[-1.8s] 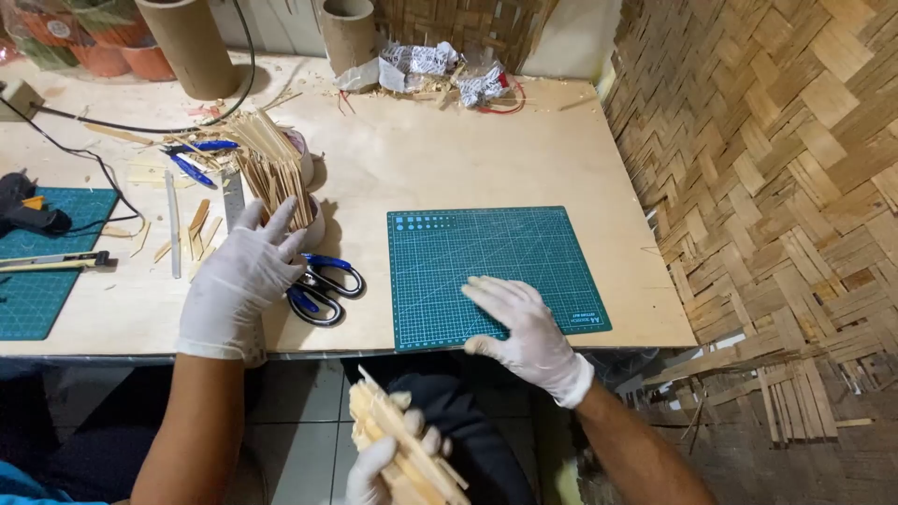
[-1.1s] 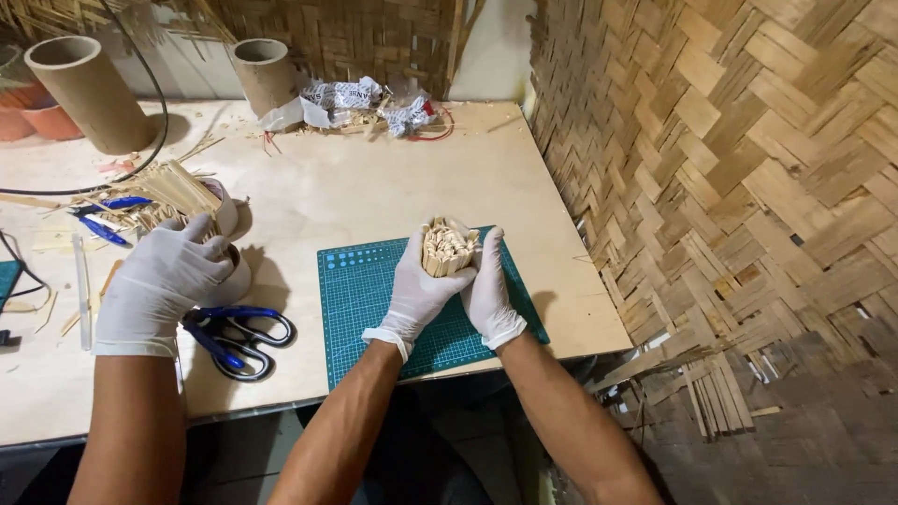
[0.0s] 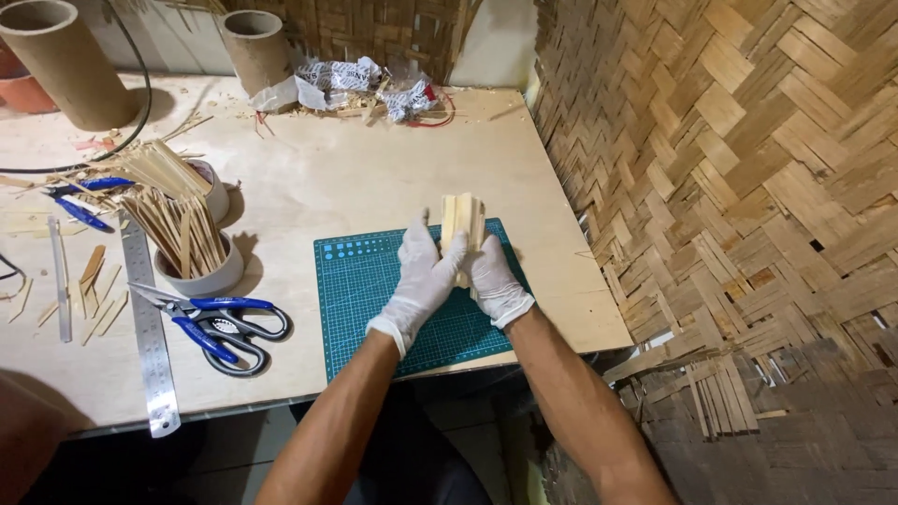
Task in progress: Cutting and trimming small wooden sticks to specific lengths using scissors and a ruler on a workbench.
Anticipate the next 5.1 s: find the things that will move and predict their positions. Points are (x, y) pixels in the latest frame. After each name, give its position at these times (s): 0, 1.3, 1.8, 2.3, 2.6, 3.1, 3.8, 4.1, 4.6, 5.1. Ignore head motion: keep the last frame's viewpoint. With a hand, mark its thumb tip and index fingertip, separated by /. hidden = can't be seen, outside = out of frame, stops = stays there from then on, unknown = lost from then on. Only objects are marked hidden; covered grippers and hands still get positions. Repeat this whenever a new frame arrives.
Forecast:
bundle of flat wooden sticks: (463, 231) (533, 202) (497, 209) (492, 202) (500, 194) (503, 197) (511, 197) stops
white cup of thin sticks: (196, 257) (196, 257) (196, 257) (196, 257) (196, 257) (196, 257) (192, 266) (230, 251) (368, 173) (370, 164)
left hand: (466, 232)/(425, 208) (452, 367)/(431, 289) (603, 445)/(651, 374) (588, 427)/(603, 400) (565, 436)/(570, 429) (422, 433)/(431, 373) (177, 347)/(140, 318) (203, 310)/(175, 290) (215, 310)/(190, 286) (201, 326)/(184, 303)
right hand: (433, 234)/(451, 226) (513, 237)/(539, 213) (478, 192)/(520, 190) (457, 214)/(518, 171) (478, 199)/(517, 159) (476, 162)/(522, 159) (227, 281)/(208, 265) (261, 258)/(257, 256) (378, 187)/(376, 189) (389, 183)/(381, 179)

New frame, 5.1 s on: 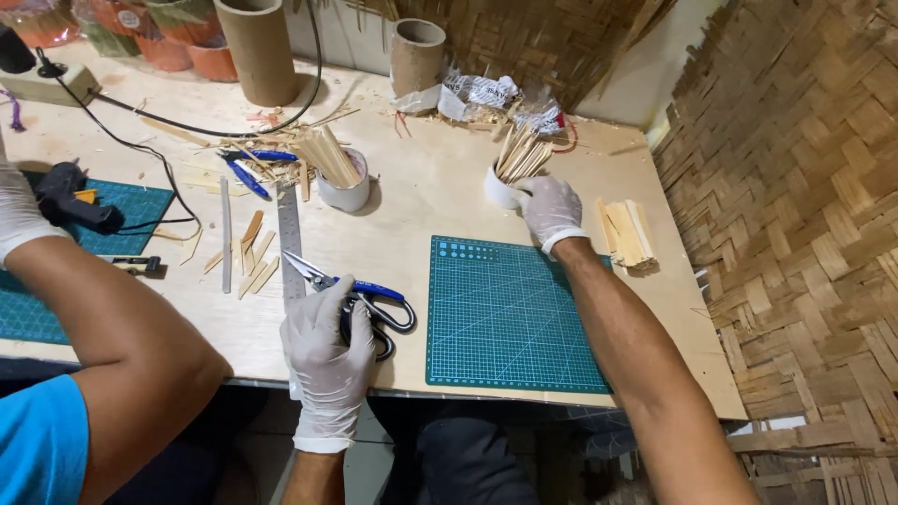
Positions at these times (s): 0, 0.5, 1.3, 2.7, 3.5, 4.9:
white cup of flat sticks: (342, 178) (342, 178) (342, 178) (444, 192) (451, 154) (451, 160)
right hand: (519, 198)/(509, 193) (519, 193)/(514, 190) (500, 74)/(483, 67) (461, 203)/(458, 209) (417, 183)/(422, 189) (355, 241)/(356, 235)

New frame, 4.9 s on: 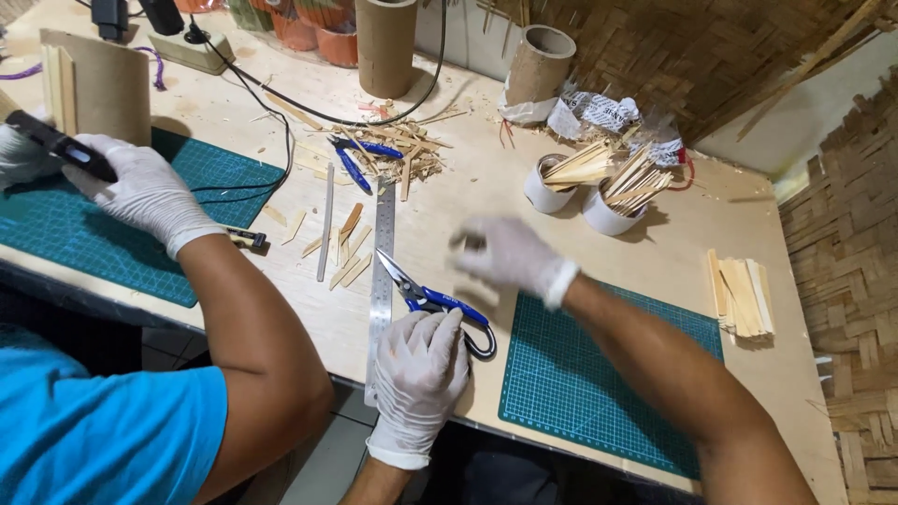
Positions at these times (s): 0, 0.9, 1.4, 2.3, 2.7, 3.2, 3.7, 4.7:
steel ruler: (382, 288) (378, 294) (371, 290) (422, 255) (427, 253) (418, 238) (427, 226) (497, 216)
blue and black scissors: (438, 304) (443, 331) (446, 334) (459, 337) (449, 334) (449, 339) (447, 329) (443, 341)
left hand: (452, 332)/(456, 309) (374, 402)/(387, 430) (375, 390)/(374, 396) (420, 362)/(429, 376) (411, 342)/(414, 349) (404, 315)/(406, 325) (403, 301)/(401, 303) (423, 330)/(426, 328)
right hand: (449, 259)/(449, 251) (452, 345)/(462, 316) (463, 323)/(471, 324) (473, 300)/(470, 295) (458, 317)/(457, 304) (423, 398)/(460, 306) (421, 385)/(463, 311) (487, 251)/(492, 239)

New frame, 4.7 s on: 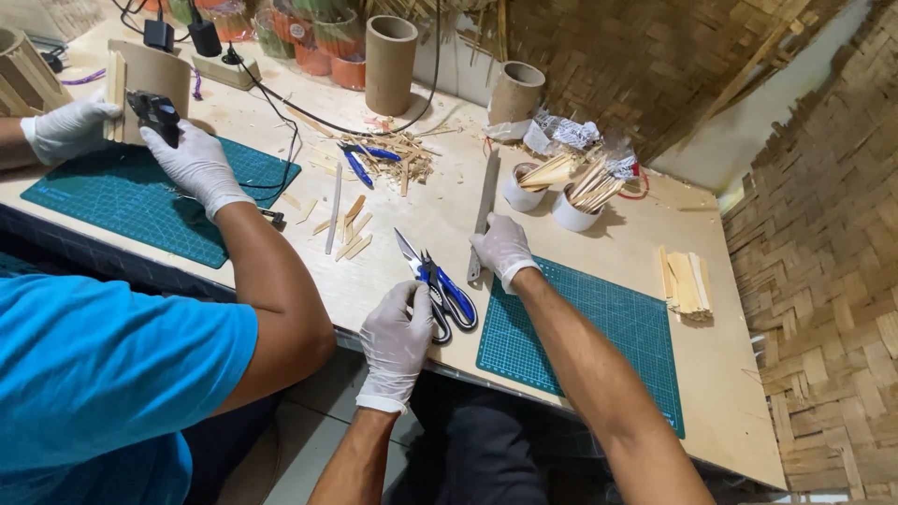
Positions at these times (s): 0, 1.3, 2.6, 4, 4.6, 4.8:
steel ruler: (484, 213) (452, 163) (463, 159) (484, 173) (740, 227) (733, 228)
right hand: (475, 238)/(480, 231) (455, 182)/(449, 171) (463, 180)/(467, 157) (490, 194)/(477, 192) (741, 266)/(751, 252) (751, 270)/(741, 262)

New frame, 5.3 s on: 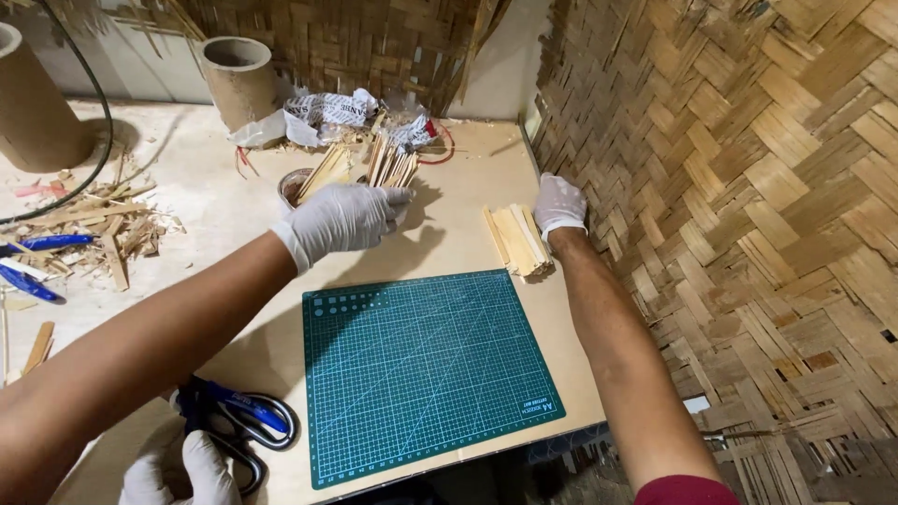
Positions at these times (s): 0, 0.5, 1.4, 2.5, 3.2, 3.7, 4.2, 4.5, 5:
steel ruler: (533, 161) (515, 161) (508, 158) (488, 167) (495, 179) (479, 161) (447, 152) (439, 158) (438, 163)
left hand: (362, 200)/(375, 209) (383, 192)/(374, 212) (396, 188)/(380, 206) (227, 128)/(225, 126) (205, 424)/(185, 417) (197, 423)/(177, 413) (200, 422)/(177, 412) (196, 423)/(177, 413) (191, 421)/(176, 415)
right hand: (551, 194)/(545, 190) (544, 192)/(534, 192) (537, 194)/(531, 193) (524, 200)/(517, 192) (510, 203)/(492, 195) (461, 184)/(455, 189) (427, 186)/(425, 186) (428, 193)/(427, 187) (436, 203)/(435, 194)

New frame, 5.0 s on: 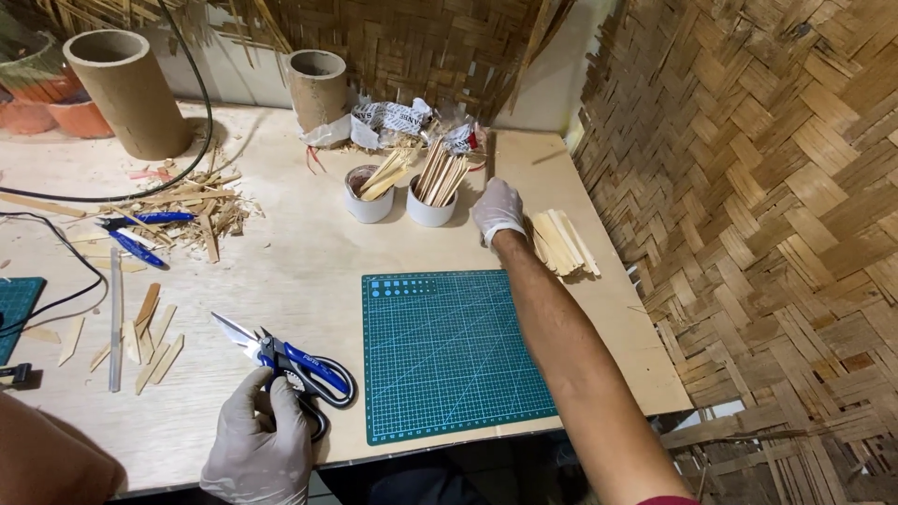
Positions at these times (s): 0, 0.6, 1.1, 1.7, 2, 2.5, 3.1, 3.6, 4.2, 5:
steel ruler: (490, 168) (498, 185) (496, 187) (503, 184) (515, 194) (353, 334) (334, 331) (318, 332) (314, 340) (317, 333)
blue and black scissors: (292, 366) (290, 367) (293, 369) (292, 367) (287, 378) (298, 367) (325, 343) (333, 343) (340, 361) (349, 364)
left hand: (275, 378)/(262, 371) (274, 382)/(260, 373) (274, 381)/(260, 372) (278, 380)/(270, 370) (274, 391)/(260, 382) (315, 394)/(279, 384) (320, 356)/(312, 331) (329, 348)/(320, 333) (333, 356)/(321, 345) (328, 351)/(308, 337)
right hand: (485, 205)/(485, 198) (489, 216)/(501, 193) (482, 213)/(497, 198) (494, 215)/(493, 207) (510, 222)/(519, 207) (370, 363)/(364, 332) (344, 364)/(342, 331) (337, 358)/(332, 333) (413, 240)/(424, 225) (295, 329)/(324, 319)

